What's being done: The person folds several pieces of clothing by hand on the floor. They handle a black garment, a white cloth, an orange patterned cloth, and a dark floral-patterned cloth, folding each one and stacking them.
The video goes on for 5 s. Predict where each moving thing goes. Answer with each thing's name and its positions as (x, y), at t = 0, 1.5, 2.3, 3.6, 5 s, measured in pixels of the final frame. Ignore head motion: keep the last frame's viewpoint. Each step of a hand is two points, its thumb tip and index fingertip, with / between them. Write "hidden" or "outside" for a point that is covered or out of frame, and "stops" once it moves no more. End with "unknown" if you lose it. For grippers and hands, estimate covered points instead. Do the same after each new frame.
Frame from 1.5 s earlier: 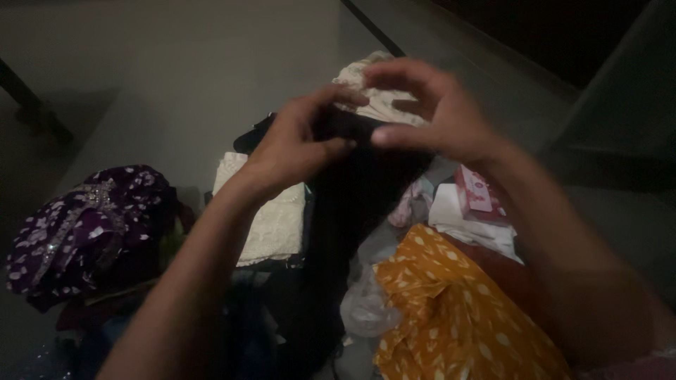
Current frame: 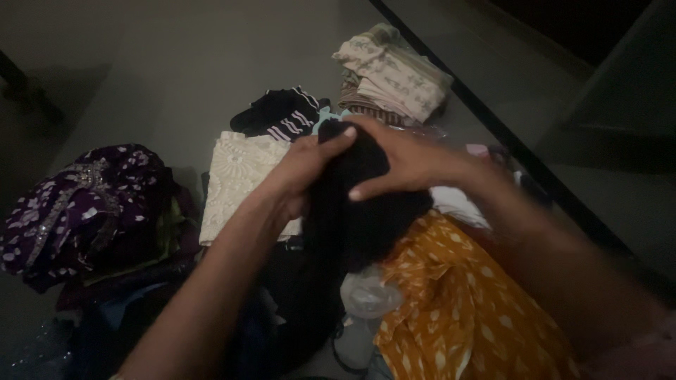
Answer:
black garment: (364, 195) (190, 237) (163, 335) (123, 348) (167, 334)
left hand: (352, 136)/(359, 148) (192, 198)/(193, 200) (170, 282)/(167, 256) (147, 303)/(148, 276) (226, 302)/(215, 274)
right hand: (356, 196)/(349, 123) (253, 207)/(253, 197) (218, 323)/(222, 276) (196, 317)/(196, 292) (277, 287)/(279, 272)

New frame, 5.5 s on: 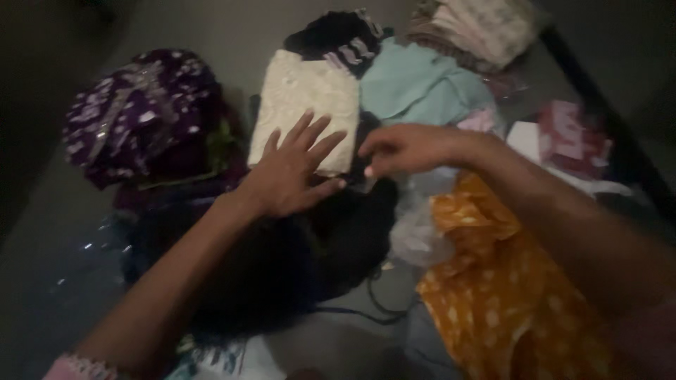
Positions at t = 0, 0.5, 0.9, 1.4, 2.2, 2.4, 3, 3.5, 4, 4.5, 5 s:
red and pink box: (573, 139) (573, 139) (573, 139) (573, 139) (561, 136) (528, 139) (481, 195) stops
left hand: (342, 188)/(341, 132) (500, 115)/(512, 110) (532, 125)/(547, 96) (493, 165)/(517, 103) (484, 171)/(495, 117) (485, 172)/(499, 113) (490, 175)/(510, 114) (483, 185)/(495, 127) (506, 153)/(512, 138) (505, 148)/(513, 114) (527, 134)/(518, 130)
right hand: (369, 176)/(364, 154) (564, 103)/(538, 70) (581, 114)/(571, 100) (534, 160)/(552, 134) (548, 167)/(629, 120) (543, 163)/(574, 117) (532, 163)/(531, 146) (523, 197)/(514, 192) (533, 148)/(520, 136) (529, 150)/(521, 139) (536, 138)/(535, 138)

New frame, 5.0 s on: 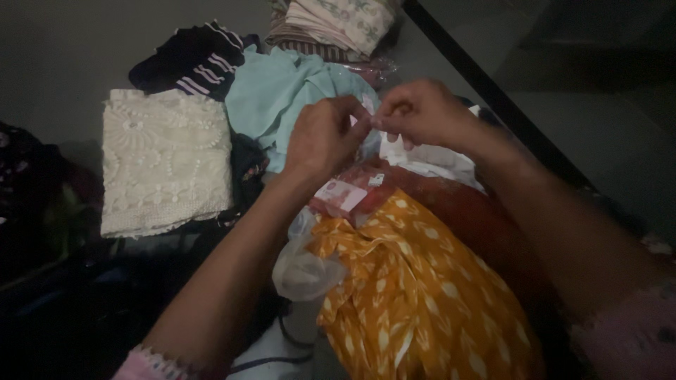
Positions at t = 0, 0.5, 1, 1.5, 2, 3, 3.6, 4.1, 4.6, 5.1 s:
white cloth: (428, 158) (428, 158) (429, 134) (417, 111) (291, 146) (294, 122) (252, 85) (240, 64) (218, 83) (192, 122)
left hand: (365, 127)/(359, 123) (364, 111)/(370, 73) (372, 148)/(363, 115) (363, 151)/(349, 106) (284, 141)/(299, 99) (227, 130)/(236, 123) (66, 44)/(105, 50) (33, 32)/(74, 43) (172, 11)/(166, 6) (146, 145)/(149, 84)
right hand: (384, 124)/(387, 123) (388, 90)/(372, 72) (417, 178)/(427, 150) (424, 103)/(424, 107) (300, 142)/(293, 95) (353, 47)/(346, 43) outside/(360, 6) outside (214, 17)/(221, 31) (205, 142)/(174, 20)

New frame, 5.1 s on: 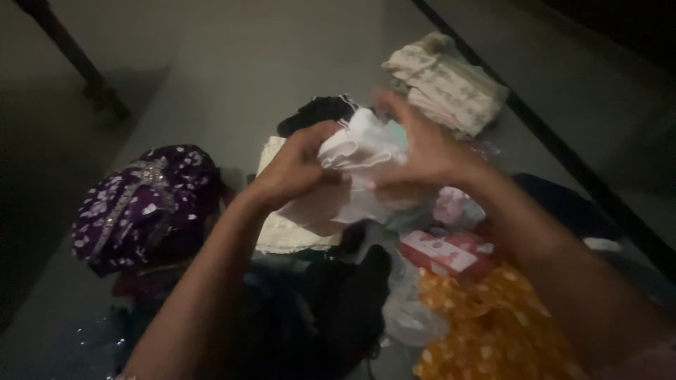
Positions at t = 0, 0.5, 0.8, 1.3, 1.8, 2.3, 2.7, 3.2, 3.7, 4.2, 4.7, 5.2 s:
white cloth: (349, 169) (299, 137) (301, 178) (288, 186) stops
rust-orange patterned cloth: (530, 265) (530, 265) (530, 265) (530, 265) (530, 265) (530, 265) (530, 265) (530, 265) (530, 265) (530, 265) (534, 283) (562, 267)
left hand: (342, 181)/(354, 142) (250, 152)/(245, 117) (272, 173)/(266, 147) (315, 220)/(302, 187) (366, 224)/(363, 178) (443, 239)/(449, 190) (432, 243)/(432, 202) (434, 255)/(432, 209) (440, 254)/(443, 214) (446, 253)/(452, 211) (475, 269)/(476, 232) (519, 235)/(515, 185)
right hand: (373, 186)/(373, 104) (310, 155)/(302, 128) (297, 211)/(286, 201) (334, 191)/(327, 182) (472, 201)/(470, 190) (507, 233)/(503, 219) (510, 252)/(510, 239) (529, 283)/(524, 259) (533, 276)/(533, 276) (576, 268)/(579, 247) (533, 290)/(536, 268) (566, 203)/(562, 210)

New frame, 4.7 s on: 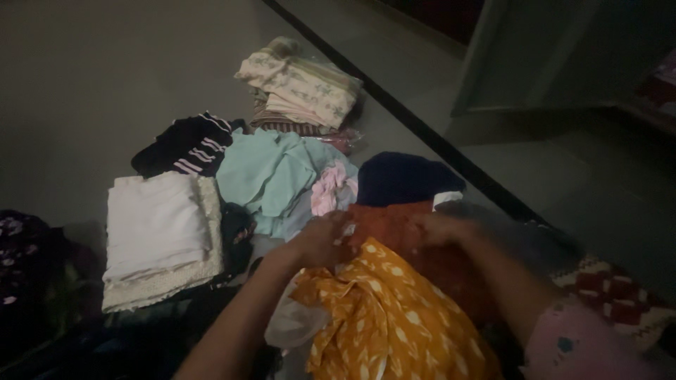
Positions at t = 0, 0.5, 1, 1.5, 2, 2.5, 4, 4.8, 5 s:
rust-orange patterned cloth: (417, 243) (424, 226) (382, 215) (307, 196) (303, 187) (274, 139) (200, 124) (175, 232) (172, 255)
left hand: (353, 252)/(350, 215) (367, 214)/(355, 168) (347, 176)/(345, 156) (237, 132)/(238, 117) (172, 117)/(191, 115) (157, 80)/(162, 94) (71, 78)/(82, 73) (109, 234)/(95, 218) (101, 261)/(90, 236)
right hand: (413, 251)/(414, 230) (406, 171)/(408, 176) (330, 154)/(326, 134) (346, 185)/(339, 149) (328, 177)/(328, 158) (249, 63)/(252, 52) (263, 165)/(259, 148) (172, 214)/(184, 201) (179, 251)/(179, 221)

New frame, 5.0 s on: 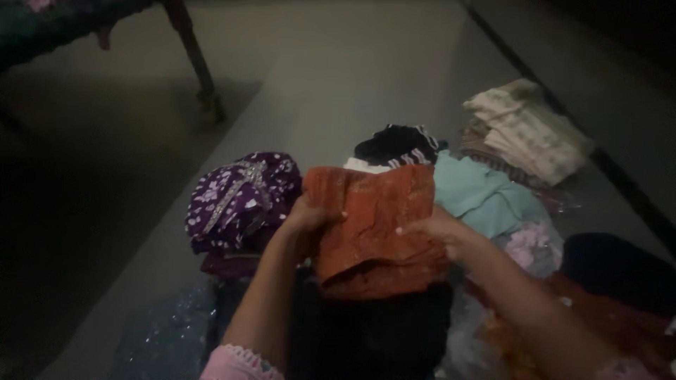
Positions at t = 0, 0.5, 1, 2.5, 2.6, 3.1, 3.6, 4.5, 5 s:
black garment: (296, 343) (296, 343) (206, 366) (209, 340) stops
rust-orange patterned cloth: (375, 230) (311, 293) (243, 299) (353, 316) stops
navy fringed garment: (227, 311) (227, 311) outside (228, 284) (228, 284) (228, 284) (228, 284) hidden hidden
left hand: (346, 212)/(337, 190) (286, 269)/(271, 253) (216, 280)/(207, 275) (321, 293)/(306, 255) (347, 299)/(329, 259) (360, 329)/(349, 292) (362, 327)/(348, 289) (531, 272)/(537, 212) (544, 289)/(560, 238)
right hand: (397, 231)/(395, 208) (330, 306)/(329, 291) (264, 310)/(272, 299) (373, 310)/(397, 265) (364, 319)/(376, 268) (350, 342)/(359, 298) (366, 322)/(366, 304) (554, 254)/(538, 221) (570, 313)/(574, 296)

